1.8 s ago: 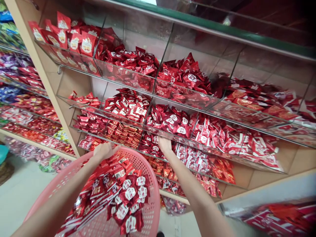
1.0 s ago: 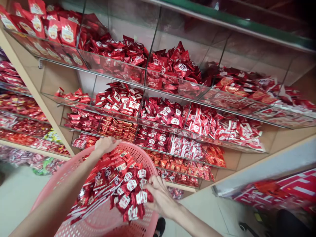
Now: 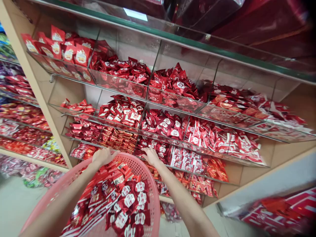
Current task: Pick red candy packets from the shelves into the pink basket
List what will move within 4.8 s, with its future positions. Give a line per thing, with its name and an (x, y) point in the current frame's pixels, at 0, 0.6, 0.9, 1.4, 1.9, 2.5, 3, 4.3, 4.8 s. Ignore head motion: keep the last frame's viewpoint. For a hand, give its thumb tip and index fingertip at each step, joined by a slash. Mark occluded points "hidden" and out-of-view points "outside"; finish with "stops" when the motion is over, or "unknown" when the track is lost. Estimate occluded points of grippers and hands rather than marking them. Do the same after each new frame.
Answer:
pink plastic basket: (96, 205) (94, 206) (95, 206) (99, 209) (96, 212) (95, 210) (96, 206) (98, 208) (97, 209)
dark red candy packet with white label: hidden hidden (149, 152) (151, 174) (149, 190) hidden hidden hidden hidden
dark red candy packet with white label: hidden hidden hidden hidden hidden hidden hidden (157, 158) (152, 183)
right hand: (143, 155)/(142, 151) (141, 155)/(142, 151) (148, 153)/(148, 151) (153, 175)/(150, 174) (148, 190)/(150, 187) (148, 213)/(145, 206) (150, 210)/(146, 205) (159, 154)/(159, 157) (150, 173)/(149, 178)

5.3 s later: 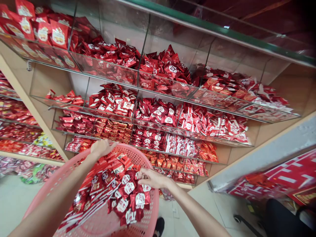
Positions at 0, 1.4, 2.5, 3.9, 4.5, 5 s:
dark red candy packet with white label: hidden hidden (153, 153) (140, 175) hidden hidden
left hand: (119, 143)/(111, 144) (108, 145)/(101, 148) (116, 142)/(109, 144) (116, 143)/(108, 145) (114, 143)/(107, 144) (110, 142)/(103, 146)
right hand: (139, 184)/(139, 181) (154, 132)/(148, 126) (156, 152)/(155, 156) (140, 175)/(138, 172) (141, 155)/(140, 156) (138, 130)/(141, 130)

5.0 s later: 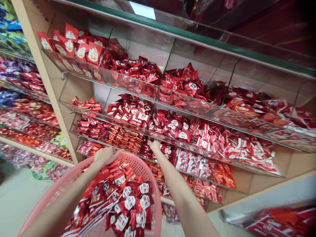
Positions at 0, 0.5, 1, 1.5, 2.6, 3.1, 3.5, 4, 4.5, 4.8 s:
pink plastic basket: (98, 205) (95, 204) (96, 208) (104, 214) (106, 219) (108, 213) (108, 211) (100, 211) (101, 207) (101, 206)
dark red candy packet with white label: hidden hidden (164, 156) (161, 179) (141, 199) hidden hidden hidden hidden hidden
left hand: (121, 150)/(113, 153) (119, 150)/(111, 153) (123, 150)/(116, 152) (134, 153)/(125, 153) (137, 156)/(129, 154) (137, 155)/(129, 155) (136, 154)/(128, 154) (126, 153)/(117, 156) stops
right hand: (149, 140)/(151, 140) (150, 138)/(150, 138) (160, 156)/(161, 157) (164, 169)/(163, 171) (144, 206)/(133, 190) (141, 208)/(132, 194) (138, 196)/(137, 182) (150, 150)/(150, 146) (146, 144)/(150, 139) (149, 143)/(149, 142)

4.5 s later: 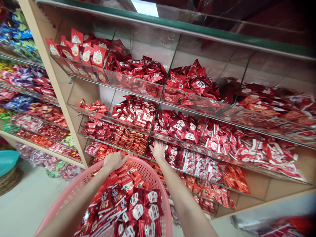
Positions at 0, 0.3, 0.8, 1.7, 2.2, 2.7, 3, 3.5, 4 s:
dark red candy packet with white label: hidden hidden hidden (165, 174) (160, 200) hidden hidden hidden hidden
left hand: (130, 155)/(122, 158) (130, 154)/(122, 158) (128, 155)/(121, 158) (138, 154)/(130, 154) (136, 153)/(127, 154) (136, 153)/(128, 153) (136, 152)/(128, 153) (132, 152)/(124, 155) (128, 153)/(120, 156)
right hand: (152, 145)/(155, 140) (155, 143)/(154, 143) (158, 141)/(156, 142) (168, 169)/(167, 170) (159, 210)/(154, 195) (164, 222)/(159, 215) (167, 213)/(155, 203) (159, 161)/(157, 157) (155, 144)/(152, 138)

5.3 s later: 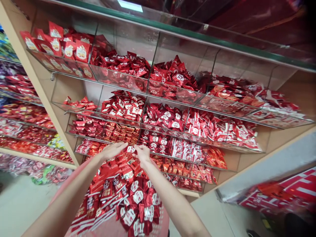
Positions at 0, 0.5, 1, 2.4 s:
dark red candy packet with white label: (131, 149) (129, 150) (135, 155) (149, 182)
right hand: (134, 144)/(137, 148) (135, 146)/(137, 151) (142, 152)/(143, 157) (144, 198)/(143, 196)

